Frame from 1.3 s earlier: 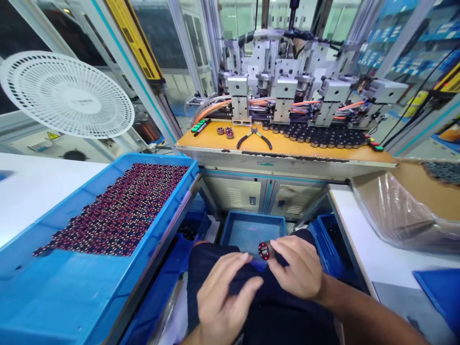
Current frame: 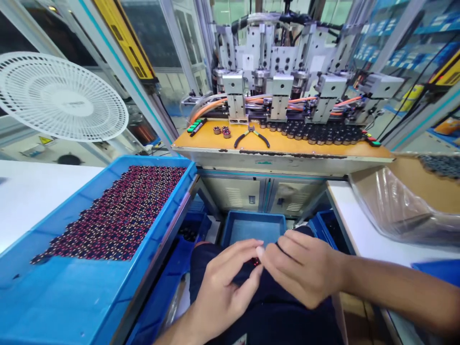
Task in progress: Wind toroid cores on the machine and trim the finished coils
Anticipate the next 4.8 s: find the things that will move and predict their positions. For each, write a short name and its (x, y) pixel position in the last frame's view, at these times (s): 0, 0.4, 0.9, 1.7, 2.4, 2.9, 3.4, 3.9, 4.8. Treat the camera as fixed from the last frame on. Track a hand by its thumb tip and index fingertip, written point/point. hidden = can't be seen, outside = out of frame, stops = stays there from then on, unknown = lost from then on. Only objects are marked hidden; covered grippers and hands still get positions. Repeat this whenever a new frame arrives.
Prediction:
red-wound toroid coil: (257, 257) (243, 260) (211, 247) (234, 247) (237, 249) (239, 252) (244, 256) (242, 257) (236, 251)
green and black cutting pliers: (251, 133) (251, 133) (246, 131) (275, 276) (269, 278) (273, 269) (276, 279) (275, 279) (273, 255)
left hand: (257, 266)/(267, 255) (242, 274)/(250, 268) (210, 257)/(211, 249) (231, 256)/(236, 248) (235, 261)/(241, 253) (239, 262)/(242, 258) (241, 268)/(224, 259) (241, 271)/(225, 257) (235, 259)/(231, 248)
right hand: (277, 278)/(261, 276) (248, 216)/(256, 225) (233, 147)/(247, 137) (283, 307)/(266, 268) (278, 306)/(258, 269) (276, 297)/(266, 290) (294, 312)/(267, 271) (287, 309)/(261, 275) (279, 275)/(267, 269)

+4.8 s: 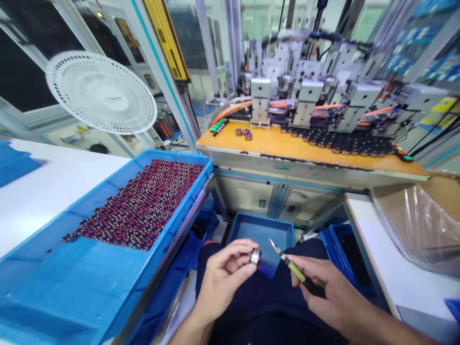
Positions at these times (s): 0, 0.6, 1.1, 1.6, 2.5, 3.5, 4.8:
red-wound toroid coil: (256, 257) (113, 252) (81, 247) (56, 244) hidden hidden hidden
red-wound toroid coil: (248, 136) (248, 136) (248, 136) (248, 136) (242, 134) (258, 253) (269, 266)
green and black cutting pliers: (291, 265) (278, 137) (277, 137) (277, 137) (273, 135) (281, 140) (281, 140)
left hand: (255, 265)/(252, 253) (112, 245)/(118, 242) unknown
right hand: (299, 288)/(286, 280) (273, 141)/(284, 138) unknown

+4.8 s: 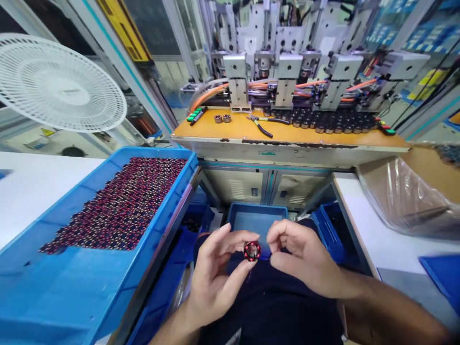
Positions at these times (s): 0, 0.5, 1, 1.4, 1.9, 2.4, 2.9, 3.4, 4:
red-wound toroid coil: (252, 251) (257, 250) (260, 259) (262, 269) (260, 263) (260, 270) (258, 273) (257, 276) (260, 269)
left hand: (248, 263)/(229, 226) (257, 268)/(258, 240) (261, 272)/(261, 249) (262, 283)/(268, 257) (261, 281)/(260, 253) (260, 292)/(262, 263) (261, 300)/(262, 261) (257, 304)/(264, 266) (267, 292)/(265, 258)
right hand: (265, 260)/(269, 251) (272, 247)/(274, 256) (271, 254)/(281, 259) (273, 251)/(274, 240) (262, 245)/(273, 256) (266, 257)/(270, 272) (266, 265)/(274, 280) (278, 285)/(268, 280) (274, 264)/(268, 269)

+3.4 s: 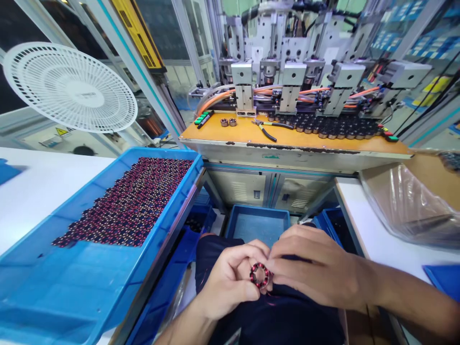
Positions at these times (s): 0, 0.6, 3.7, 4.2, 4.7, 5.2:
red-wound toroid coil: (259, 275) (262, 267) hidden hidden (252, 262) (247, 254)
left hand: (260, 299)/(267, 265) (269, 289)/(269, 257) unknown
right hand: (280, 282)/(270, 277) (277, 262)/(271, 267) unknown

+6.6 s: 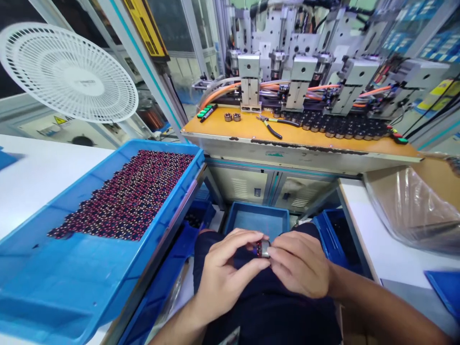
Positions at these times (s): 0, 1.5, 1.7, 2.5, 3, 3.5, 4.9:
red-wound toroid coil: (262, 249) (242, 242) (228, 237) (235, 232) (233, 237) (233, 237) (236, 248)
green and black cutting pliers: (270, 123) (270, 123) (268, 123) (282, 261) (266, 267) (267, 267) (271, 271)
left hand: (267, 262)/(266, 237) (240, 254)/(247, 247) (226, 248)/(231, 242) (233, 242)/(238, 234) (232, 250)/(237, 241) (233, 250)/(238, 242) (234, 260)/(216, 246)
right hand: (275, 262)/(268, 256) (266, 132)/(271, 125) (260, 129)/(272, 124) (287, 286)/(273, 248) (277, 298)/(258, 253) (270, 293)/(252, 273) (288, 317)/(266, 260)

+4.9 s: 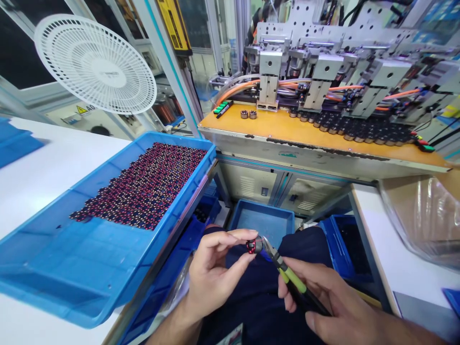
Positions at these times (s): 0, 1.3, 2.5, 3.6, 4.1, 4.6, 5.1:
red-wound toroid coil: (254, 245) (167, 234) (65, 224) hidden hidden hidden hidden
copper-wound toroid coil: (244, 114) (244, 114) (244, 114) (249, 120) (226, 170) (262, 247) (266, 253)
green and black cutting pliers: (286, 272) (284, 119) (276, 122) (275, 117) (279, 114) (292, 123) (292, 123)
left hand: (250, 257)/(237, 242) (160, 232)/(165, 225) (87, 216)/(77, 213) (258, 110)/(254, 107) (233, 173)/(212, 143) (265, 261)/(246, 218) (268, 267)/(254, 226)
right hand: (305, 320)/(284, 261) (280, 129)/(283, 117) (275, 127)/(279, 126) (274, 125)/(278, 121) (274, 121)/(275, 110) (292, 272)/(285, 274) (284, 288)/(287, 270)

